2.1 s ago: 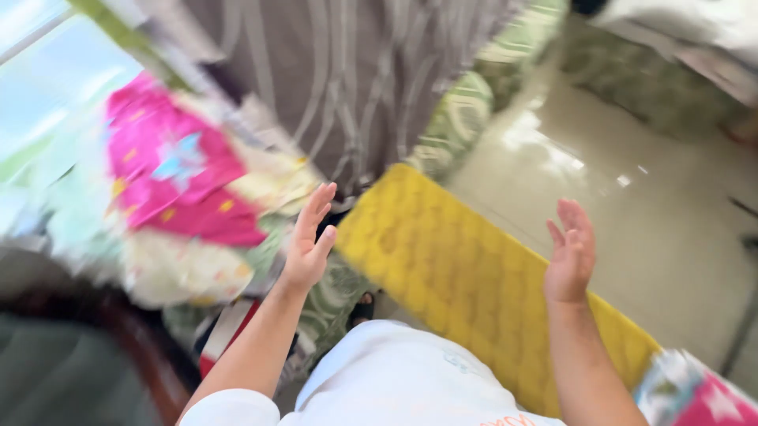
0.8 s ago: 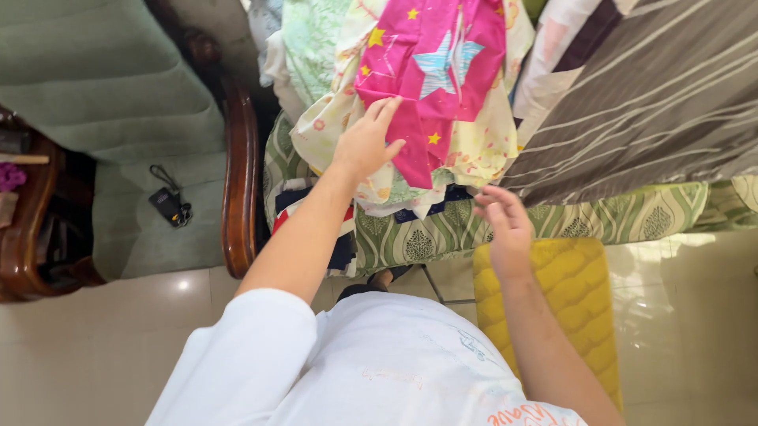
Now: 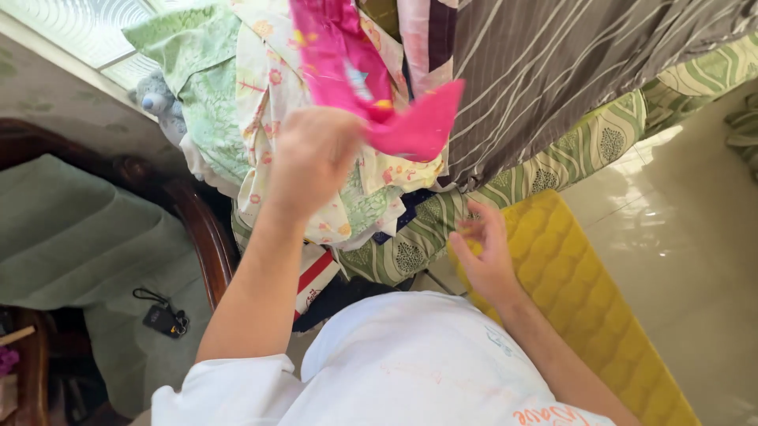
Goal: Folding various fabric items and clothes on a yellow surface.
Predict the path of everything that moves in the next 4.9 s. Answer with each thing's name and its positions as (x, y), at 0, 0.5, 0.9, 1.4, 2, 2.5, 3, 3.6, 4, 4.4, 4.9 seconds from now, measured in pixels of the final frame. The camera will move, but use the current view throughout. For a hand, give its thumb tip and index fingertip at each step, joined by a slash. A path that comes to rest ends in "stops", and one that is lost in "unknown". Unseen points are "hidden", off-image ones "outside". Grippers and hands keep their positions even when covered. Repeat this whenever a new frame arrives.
pink star-print pillowcase: (361, 83) (365, 72) (513, 183) (713, 395) (651, 341) (494, 251) (494, 257) (627, 302) (688, 404) (663, 387) (686, 401)
left hand: (360, 136)/(357, 128) (417, 180)/(431, 167) (503, 265)/(510, 245) (646, 341)/(672, 342) (583, 282)/(603, 278) (481, 186)/(469, 194) (507, 235)/(496, 236) (585, 225)/(601, 235) (645, 350)/(644, 359) (589, 319)/(572, 316) (655, 345)/(634, 338)
right hand: (453, 239)/(463, 213) (433, 218)/(433, 209) (575, 258)/(581, 252) (579, 423)/(590, 390) (585, 422)/(597, 424) (562, 290)/(555, 289) (515, 302)/(518, 298) (623, 373)/(628, 369) (607, 350)/(625, 338) (643, 369)/(659, 368) (641, 385)/(652, 375)

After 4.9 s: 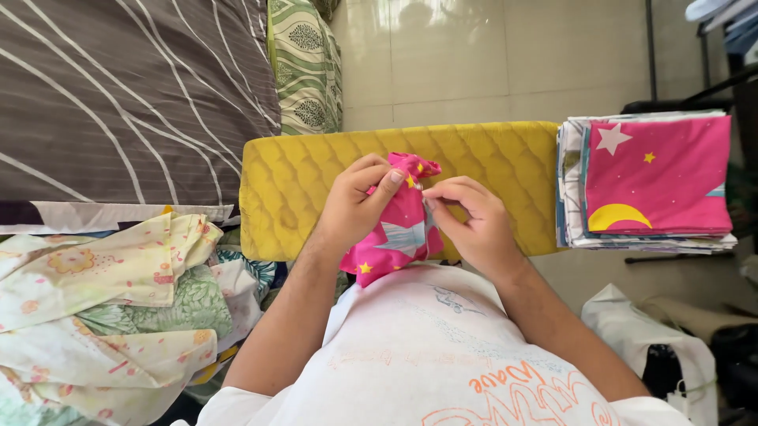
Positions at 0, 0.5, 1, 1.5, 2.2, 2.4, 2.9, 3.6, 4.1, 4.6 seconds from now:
pink star-print pillowcase: (393, 222) (327, 232) (269, 223) (287, 211) (409, 197) (471, 181) (421, 204) (340, 239) (271, 261) (207, 197)
left hand: (401, 175)/(399, 181) (326, 196)/(318, 191) (225, 177)/(213, 163) (275, 217)/(268, 202) (399, 205)/(398, 201) (367, 198)/(362, 200) (310, 195)/(302, 199) (295, 255)/(314, 237) (123, 267)/(149, 244) (140, 269)/(163, 236)
right hand: (435, 204)/(428, 192) (358, 191)/(359, 194) (297, 172)/(289, 166) (319, 182)/(310, 179) (461, 187)/(461, 190) (614, 176)/(608, 192) (518, 209)/(524, 209) (391, 201)/(385, 186) (437, 262)/(443, 256) (301, 157)/(305, 151)

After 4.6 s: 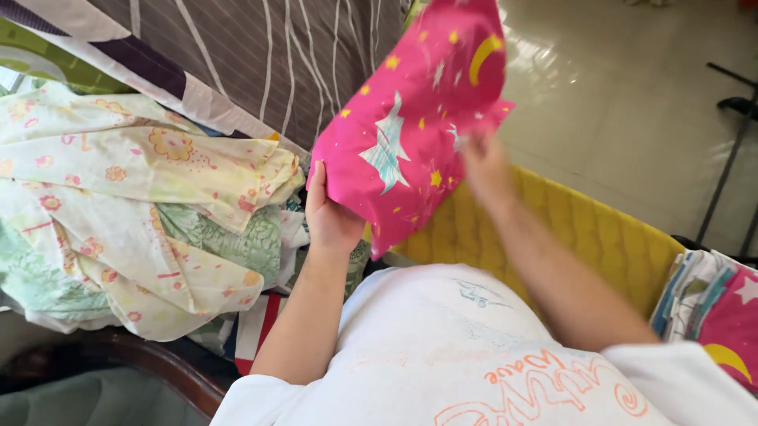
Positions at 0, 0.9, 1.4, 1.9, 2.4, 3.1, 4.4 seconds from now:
pink star-print pillowcase: (409, 130) (445, 128) (560, 86) (512, 183) (493, 209) (499, 212) (495, 216)
left hand: (316, 166)/(345, 146) (388, 57)/(411, 57) (476, 4)/(487, 12) (403, 225)/(408, 232) (396, 229)/(389, 201) (391, 266)/(401, 256) (430, 181)/(425, 180)
right hand: (465, 135)/(464, 132) (453, 174)/(430, 171) (706, 94)/(679, 94) (543, 276)/(535, 281) (549, 286)/(558, 276) (551, 333)/(550, 320) (576, 229)/(569, 238)

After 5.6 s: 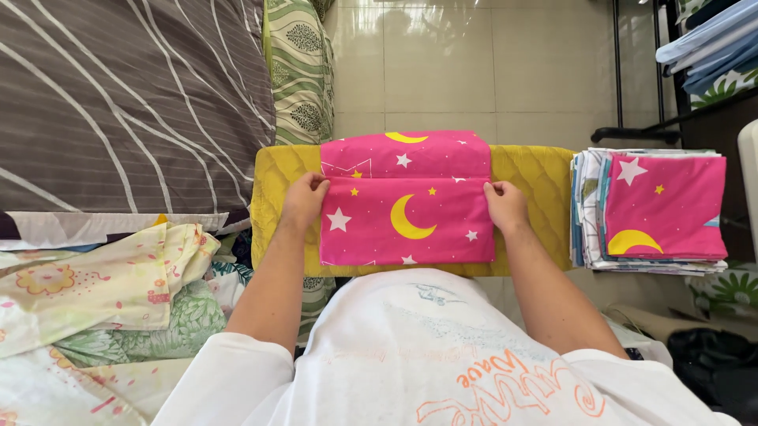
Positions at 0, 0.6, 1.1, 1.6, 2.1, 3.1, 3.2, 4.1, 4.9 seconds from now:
pink star-print pillowcase: (406, 201) (409, 188) (403, 176) (409, 211) stops
left hand: (328, 183)/(325, 181) (348, 123)/(331, 127) (316, 158)/(324, 149) (326, 254)/(332, 242) (328, 255)/(332, 243) (325, 251)/(324, 247) (323, 250)/(324, 246) (320, 254)/(320, 247) (396, 234)/(393, 193)
right hand: (488, 183)/(491, 187) (473, 118)/(486, 132) (490, 148)/(492, 138) (493, 245)/(487, 232) (497, 253)/(490, 241) (491, 251)/(490, 246) (491, 251)/(490, 246) (498, 247)/(497, 241) (429, 219)/(442, 188)

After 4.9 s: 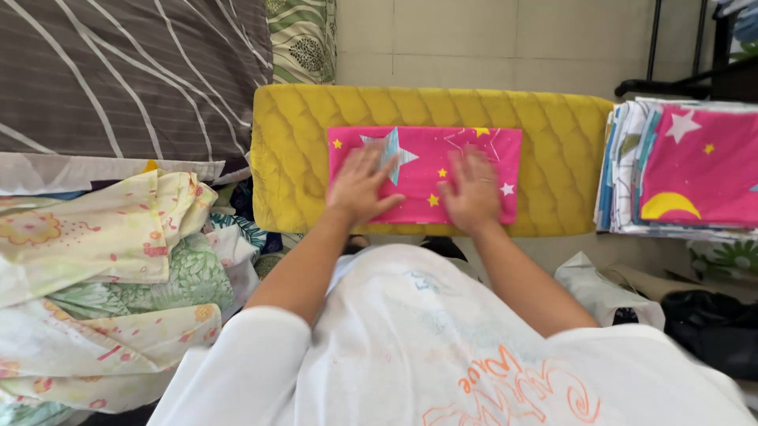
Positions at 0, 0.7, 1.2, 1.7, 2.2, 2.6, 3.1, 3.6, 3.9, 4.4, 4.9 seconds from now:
pink star-print pillowcase: (423, 175) (429, 173) (439, 165) (438, 171) (439, 174) (440, 176) (460, 173) (474, 172) (489, 170) (499, 162) (529, 165)
left hand: (405, 201)/(402, 155) (376, 186)/(359, 141) (359, 171)/(350, 144) (360, 173)/(340, 173) (356, 176)/(351, 172) (358, 177)/(355, 177) (374, 162)/(361, 162) (400, 165)/(396, 149) (434, 159)/(430, 141) (537, 177)/(540, 149) (521, 150)/(517, 116)
right hand: (440, 185)/(456, 151) (447, 153)/(467, 125) (391, 193)/(407, 151) (506, 208)/(534, 183) (502, 213)/(536, 184) (490, 203)/(530, 169) (437, 191)/(459, 150) (439, 165)/(469, 129) (447, 161)/(463, 129) (447, 161)/(454, 138) (472, 159)/(479, 140)

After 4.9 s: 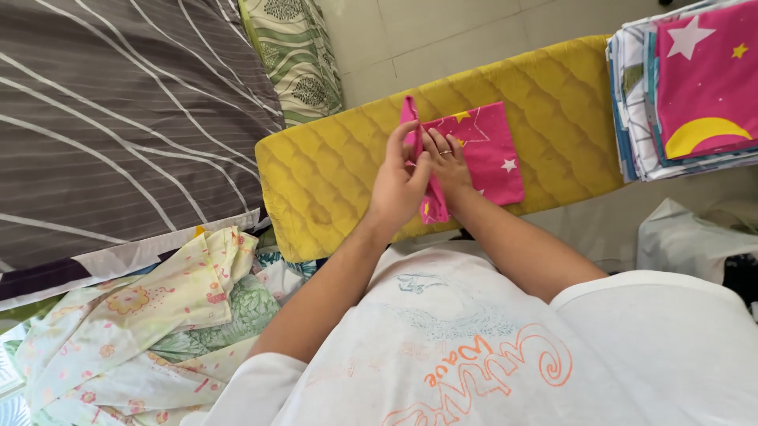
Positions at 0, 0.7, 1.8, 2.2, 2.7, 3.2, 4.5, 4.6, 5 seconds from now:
pink star-print pillowcase: (459, 160) (425, 173) (440, 182) (477, 194) (700, 102) (696, 90) hidden hidden hidden
cream floral cloth: (136, 319) (136, 319) (136, 319) (136, 319) (136, 319) (136, 319) (136, 319) (160, 393) (159, 421)
left hand: (425, 157)/(414, 126) (473, 172)/(445, 133) (417, 195)/(421, 178) (443, 214)/(451, 167) (656, 155)/(657, 103) (578, 144)/(579, 128) (266, 376)/(274, 373) (273, 379)/(268, 388) (269, 392)/(261, 397)
right hand: (416, 166)/(416, 147) (479, 140)/(446, 149) (461, 169)/(462, 158) (512, 186)/(503, 177) outside outside (236, 308)/(220, 283) (231, 320)/(214, 292) (159, 329)/(172, 325)

